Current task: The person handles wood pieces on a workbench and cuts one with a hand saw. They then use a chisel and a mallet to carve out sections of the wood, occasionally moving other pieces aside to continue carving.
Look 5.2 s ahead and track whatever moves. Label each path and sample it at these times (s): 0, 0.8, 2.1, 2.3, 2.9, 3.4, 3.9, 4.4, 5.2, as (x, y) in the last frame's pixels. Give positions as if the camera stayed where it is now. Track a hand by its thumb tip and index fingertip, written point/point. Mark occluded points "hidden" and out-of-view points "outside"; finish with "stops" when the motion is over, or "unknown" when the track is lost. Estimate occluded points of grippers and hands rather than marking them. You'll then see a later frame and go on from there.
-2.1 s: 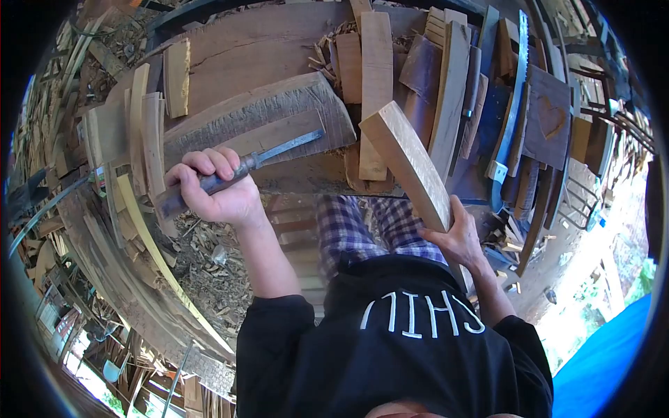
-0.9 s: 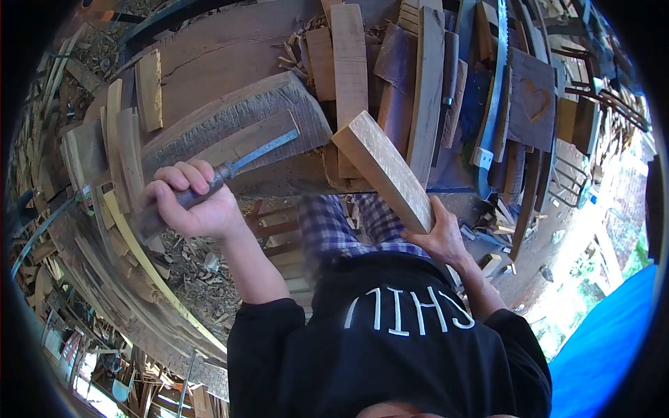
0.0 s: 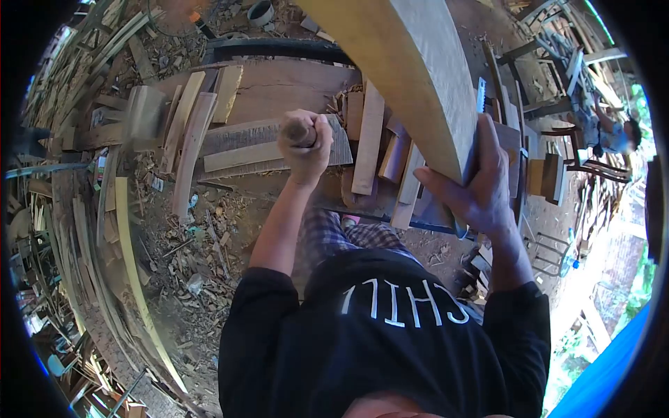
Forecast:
wooden-handled chisel: (299, 134) (319, 131) (289, 139) (284, 142) (287, 143) (287, 144) (295, 139) (304, 120) (295, 121)
thick curved wooden block (mallet): (429, 104) (403, 105) (427, 140) (428, 138) (426, 142) (420, 141) (399, 136) (438, 120) (419, 128)
left hand: (321, 117)/(312, 124) (338, 123)/(328, 126) (293, 113)/(282, 119) (282, 117)/(272, 124) (283, 118)/(272, 124) (277, 117)/(268, 125) (303, 115)/(295, 123) (321, 112)/(319, 125) (316, 113)/(311, 124)
right hand: (419, 169)/(451, 126) (415, 189)/(450, 127) (428, 200)/(459, 162) (429, 200)/(459, 165) (428, 201)/(455, 168) (421, 200)/(447, 165) (411, 186)/(437, 152) (405, 172)/(442, 123) (388, 177)/(428, 128)

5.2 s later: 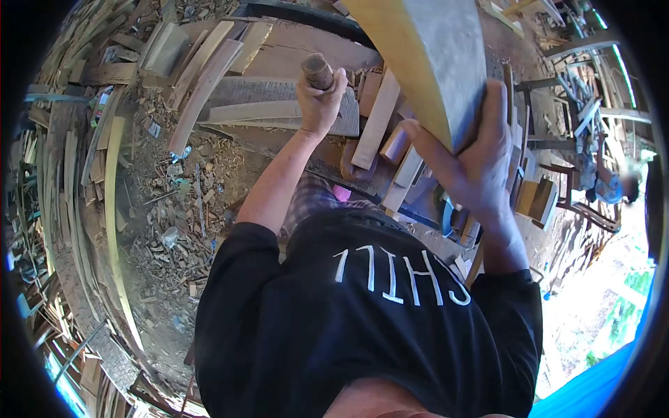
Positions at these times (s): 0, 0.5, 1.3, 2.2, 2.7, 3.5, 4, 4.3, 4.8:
wooden-handled chisel: (320, 75) (317, 72) (326, 85) (317, 83) (317, 90) (320, 90) stops
thick curved wooden block (mallet): (444, 89) (432, 103) (441, 113) (446, 97) (442, 101) (438, 98) (438, 98) (439, 97) (444, 100)
left hand: (342, 73)/(335, 81) (338, 59)/(327, 62) (343, 70)/(333, 77) (338, 68)/(327, 73) (331, 71)/(323, 84) (333, 70)/(321, 77) (335, 72)/(321, 81) stops
right hand: (409, 125)/(452, 93) (421, 141)/(451, 120) (433, 152)/(460, 135) (433, 140)/(467, 105) (430, 150)/(463, 114) (426, 146)/(460, 110) (427, 144)/(458, 112) (429, 144)/(458, 114) (435, 145)/(462, 118)

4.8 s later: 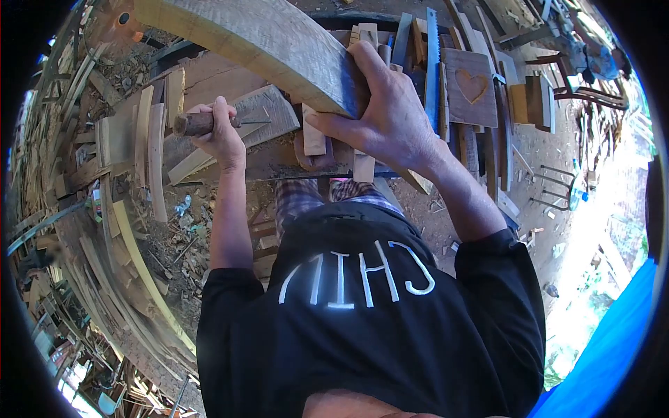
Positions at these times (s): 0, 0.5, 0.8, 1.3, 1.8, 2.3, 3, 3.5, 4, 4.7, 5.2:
wooden-handled chisel: (217, 123) (217, 123) (219, 122) (219, 120) (210, 117) (238, 139) (168, 108) (202, 107) (211, 114) (220, 114) (226, 94)
thick curved wooden block (mallet): (301, 66) (308, 63) (313, 61) (312, 54) (301, 72) (373, 123) (365, 132) (370, 133) (375, 126) (367, 121) (277, 72)
thin flat wooden slat: (209, 155) (209, 155) (209, 155) (209, 155) (209, 155) (201, 160) (224, 137) stops
left hand: (221, 98)/(213, 113) (221, 97)/(213, 113) (222, 97)/(215, 111) (223, 96)/(223, 110) (224, 92)/(217, 107) (240, 149)/(234, 125) (186, 84)/(185, 94) (217, 85)/(213, 94) (216, 92)/(213, 100) (227, 91)/(221, 100) (243, 80)/(241, 89)
right hand: (316, 121)/(342, 68) (322, 119)/(347, 67) (326, 117)/(350, 68) (332, 108)/(354, 55) (333, 123)/(351, 80) (371, 150)/(392, 134) (352, 168)/(380, 154) (347, 172)/(376, 157) (358, 170)/(385, 152) (358, 167)/(382, 145) (297, 126)/(315, 72)

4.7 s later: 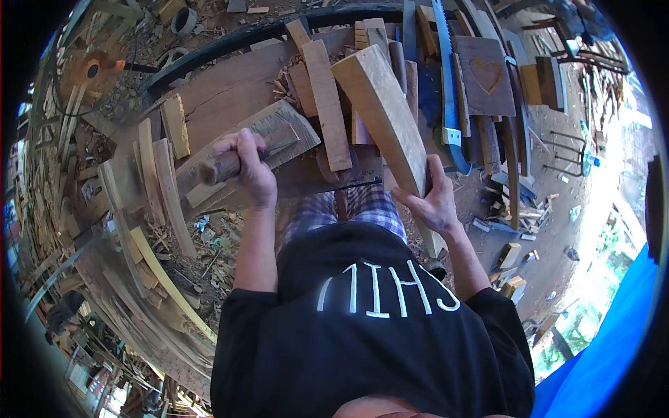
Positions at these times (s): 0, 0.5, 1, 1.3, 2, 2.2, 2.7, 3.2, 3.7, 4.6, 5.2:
wooden-handled chisel: (243, 161) (244, 137) (246, 138) (248, 148) (242, 159) (238, 154) (239, 160) (233, 154) (237, 153) (241, 152) (237, 157)
thick curved wooden block (mallet): (399, 141) (316, 124) (310, 121) (286, 155) (260, 161) (257, 130) (181, 183) (275, 113) (327, 99) (295, 138) (402, 96)
left hand: (243, 133)/(239, 145) (260, 120)/(260, 129) (264, 123)/(261, 124) (264, 125)/(263, 134) (260, 133)/(252, 144) (259, 130)/(249, 140) (259, 139)/(245, 134) (232, 127)/(221, 137) (246, 126)/(234, 139) (266, 127)/(246, 127) (243, 126)/(230, 139)
right hand: (397, 193)/(416, 164) (348, 186)/(363, 126) (343, 168)/(350, 111) (332, 187)/(330, 132) (323, 195)/(321, 131) (317, 190)/(317, 113) (284, 241)/(261, 146) (328, 171)/(339, 103) (362, 170)/(383, 99) (351, 178)/(355, 133) (401, 149)/(421, 104)

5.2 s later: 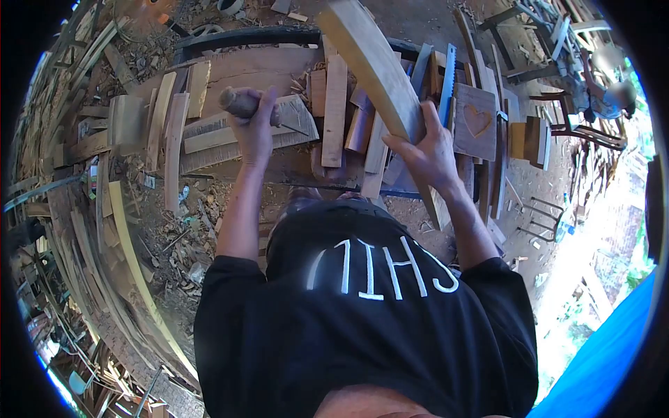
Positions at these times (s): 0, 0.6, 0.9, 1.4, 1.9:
wooden-handled chisel: (258, 112) (360, 113) (398, 153) (381, 152) (383, 155)
thick curved wooden block (mallet): (397, 102) (438, 142) (425, 139) (423, 127) (423, 127)
left hand: (273, 90)/(259, 96) (383, 112)/(369, 107) (397, 158)/(412, 145) (364, 164)/(368, 124) (289, 132)/(289, 117)
right hand: (387, 141)/(410, 113) (426, 155)/(446, 152) (423, 152)/(440, 137) (366, 153)/(372, 137) (369, 147)/(378, 142)

